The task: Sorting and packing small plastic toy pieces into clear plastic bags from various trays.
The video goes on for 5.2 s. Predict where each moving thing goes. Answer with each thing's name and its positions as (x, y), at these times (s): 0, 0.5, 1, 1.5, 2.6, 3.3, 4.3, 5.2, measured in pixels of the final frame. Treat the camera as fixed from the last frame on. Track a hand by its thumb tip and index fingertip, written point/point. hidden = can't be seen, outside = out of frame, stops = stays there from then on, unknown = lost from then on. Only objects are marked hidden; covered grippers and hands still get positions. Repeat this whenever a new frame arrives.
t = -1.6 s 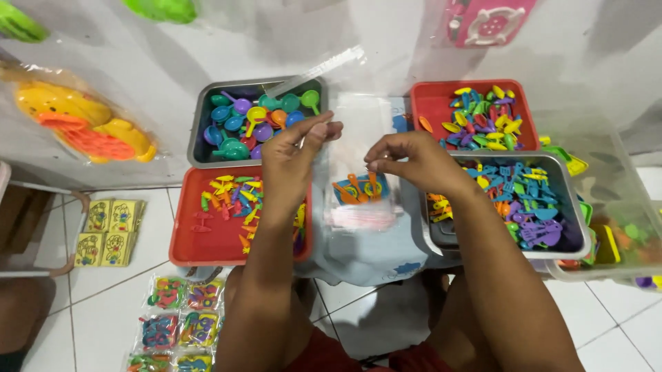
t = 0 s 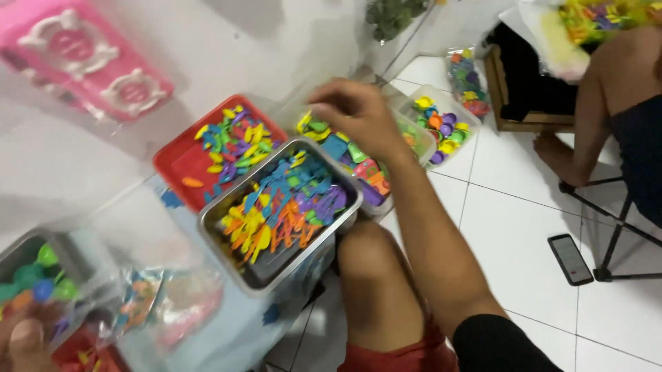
clear plastic bag with toy kitchen set: (109, 300) (117, 285) (124, 274) (131, 264) (81, 341) (85, 317) (86, 344) (96, 322)
small green toy pot: hidden hidden (415, 116) (443, 95) (104, 254) (105, 263) (80, 307) (44, 317)
right hand: (320, 114)/(316, 102) (431, 117)/(424, 111) (413, 123)/(417, 111) (449, 102)/(439, 88) (111, 259)/(93, 251) (132, 264)/(112, 251) (95, 308)/(77, 292) (120, 265)/(115, 256)

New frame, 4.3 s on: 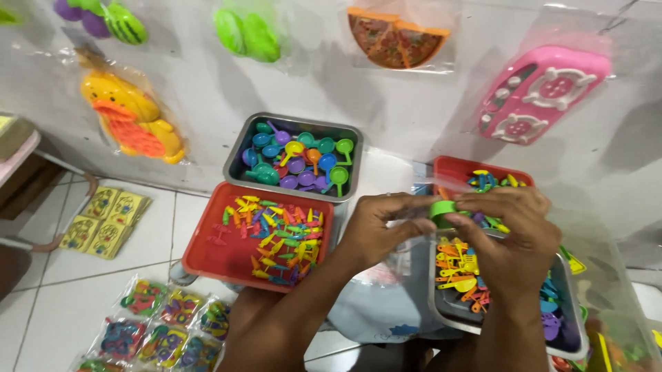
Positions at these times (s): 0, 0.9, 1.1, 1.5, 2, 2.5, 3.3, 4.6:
clear plastic bag with toy kitchen set: (409, 229) (399, 219) (397, 222) (403, 227) (414, 228) (419, 227) stops
small green toy pot: (443, 213) (409, 194) (407, 194) (420, 202) (425, 204) (418, 206) (423, 207) (413, 228)
left hand: (430, 230)/(436, 203) (407, 200)/(406, 176) (408, 201)/(405, 176) (411, 231)/(415, 207) (415, 240)/(419, 225) (415, 242)/(418, 230) stops
right hand: (444, 221)/(462, 207) (436, 205)/(437, 198) (416, 219)/(429, 190) (438, 200)/(443, 199) (459, 193)/(462, 190) (443, 196)/(443, 194) (448, 200)/(453, 193) (462, 191)/(467, 188)

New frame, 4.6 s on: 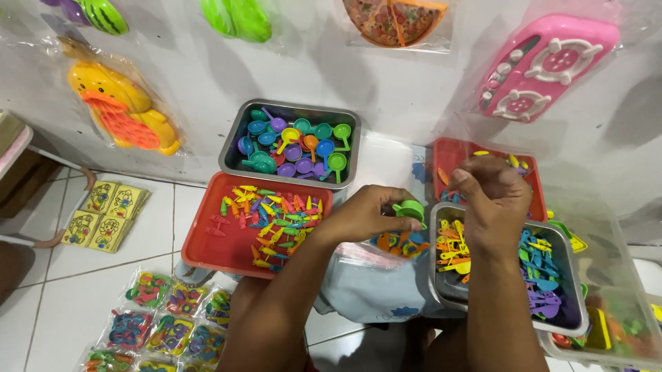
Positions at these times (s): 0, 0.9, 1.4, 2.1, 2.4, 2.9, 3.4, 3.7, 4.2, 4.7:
clear plastic bag with toy kitchen set: (419, 212) (419, 170) (404, 168) (400, 181) (402, 179) (417, 176) (432, 171) (430, 172) (419, 183) (298, 149)
small green toy pot: (410, 212) (395, 189) (392, 184) (391, 194) (390, 186) (400, 184) (411, 181) (411, 179) (400, 189) (268, 145)
left hand: (410, 229)/(416, 214) (398, 178)/(403, 169) (395, 178)/(399, 166) (394, 180)/(397, 172) (404, 196)/(399, 157) (398, 214)/(399, 189) (405, 214)/(407, 179) (404, 211)/(407, 169) (408, 208)/(411, 188) (286, 145)/(286, 129)
right hand: (459, 172)/(465, 169) (404, 203)/(420, 180) (406, 192)/(409, 168) (406, 196)/(410, 175) (403, 196)/(410, 181) (416, 186)/(420, 180) (414, 184)/(422, 173) (406, 184)/(420, 171) (437, 176)/(434, 170) (438, 174)/(427, 164)

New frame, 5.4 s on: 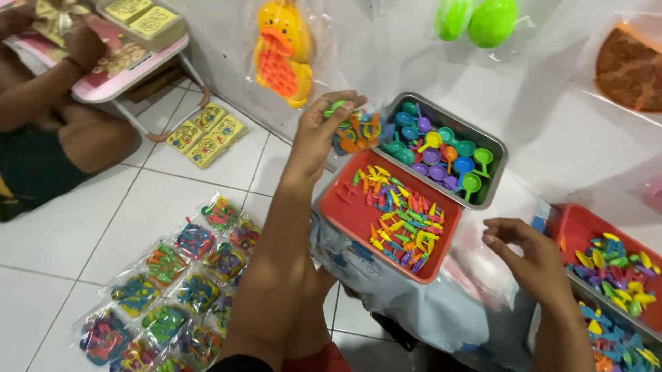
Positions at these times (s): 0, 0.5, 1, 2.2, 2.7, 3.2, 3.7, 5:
clear plastic bag with toy kitchen set: (354, 116) (350, 112) (356, 117) (391, 119) (365, 116) (353, 117) (407, 135) (572, 243)
small green toy pot: (336, 111) (328, 104) (335, 109) (371, 111) (344, 106) (333, 105) (387, 125) hidden
small blue toy frying pan: (410, 132) (410, 132) (410, 132) (410, 132) (410, 132) (442, 125) (481, 116) outside
left hand: (349, 108)/(354, 95) (343, 100)/(344, 89) (352, 106)/(355, 95) (386, 108)/(389, 99) (360, 103)/(362, 92) (351, 103)/(353, 92) (411, 128)/(412, 112) (568, 240)/(570, 235)
right hand: (488, 242)/(488, 226) (475, 188)/(483, 173) (469, 147)/(473, 136) (435, 139)/(434, 127) (433, 138)/(434, 132) (407, 136)/(415, 132) (489, 121)/(486, 117) outside

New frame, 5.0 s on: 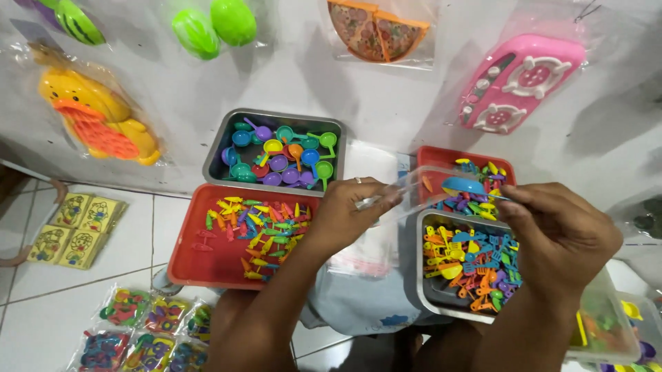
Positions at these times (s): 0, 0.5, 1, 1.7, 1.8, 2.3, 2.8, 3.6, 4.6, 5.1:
clear plastic bag with toy kitchen set: (398, 202) (411, 212) (403, 216) (392, 211) (395, 211) (406, 219) (411, 220) (413, 224) (405, 203) (402, 198)
small blue toy frying pan: (465, 187) (467, 187) (431, 209) (415, 193) (423, 189) (443, 193) (447, 204) (442, 214) (404, 226) (405, 225)
left hand: (393, 201)/(398, 193) (402, 221)/(407, 213) (406, 220)/(414, 205) (396, 225)/(398, 187) (396, 231)/(401, 200) (404, 236)/(412, 227) (404, 244)/(408, 233) (402, 249)/(410, 230) (399, 230)/(401, 212) (398, 227)/(402, 207)
right hand: (499, 202)/(511, 189) (499, 196)/(505, 188) (449, 206)/(449, 194) (412, 192)/(419, 187) (421, 188)/(429, 187) (447, 183)/(448, 187) (469, 180)/(465, 184) (459, 180)/(457, 179) (418, 213)/(414, 200) (424, 204)/(422, 194)

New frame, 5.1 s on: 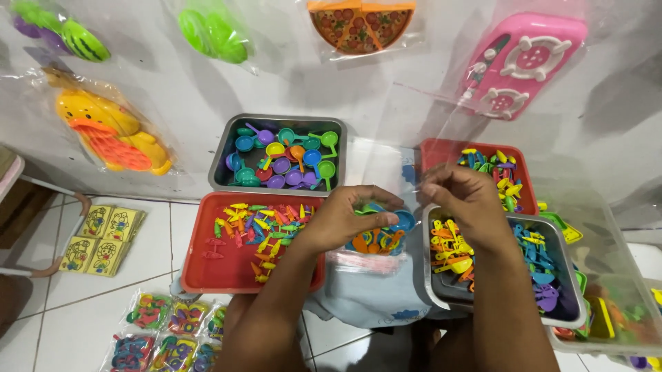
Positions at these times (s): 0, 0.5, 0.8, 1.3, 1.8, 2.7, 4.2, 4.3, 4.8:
clear plastic bag with toy kitchen set: (398, 191) (381, 175) (266, 160) (151, 173) (154, 175) (161, 174) (358, 194) (384, 203) (433, 239)
small green toy pot: (366, 212) (358, 196) (238, 171) (127, 181) (132, 184) (137, 181) (320, 212) (342, 219) (385, 242)
small blue toy frying pan: (401, 219) (394, 195) (270, 149) (147, 154) (156, 158) (161, 158) (352, 219) (372, 227) (411, 259)
small pinkish-red toy piece: hidden hidden hidden hidden hidden hidden (478, 154) (513, 157) (519, 193)
left hand: (395, 221)/(399, 201) (377, 202)/(379, 177) (260, 167)/(254, 147) (139, 168)/(132, 155) (149, 173)/(144, 161) (152, 170)/(145, 156) (337, 231)/(347, 206) (357, 239)/(366, 215) (395, 261)/(403, 244)
right hand: (422, 196)/(419, 186) (411, 199)/(406, 173) (413, 198)/(406, 181) (344, 240)/(339, 225) (249, 240)/(246, 228) (249, 226)/(242, 217) (492, 157)/(496, 148) (528, 159)/(531, 148) (545, 197)/(542, 184)

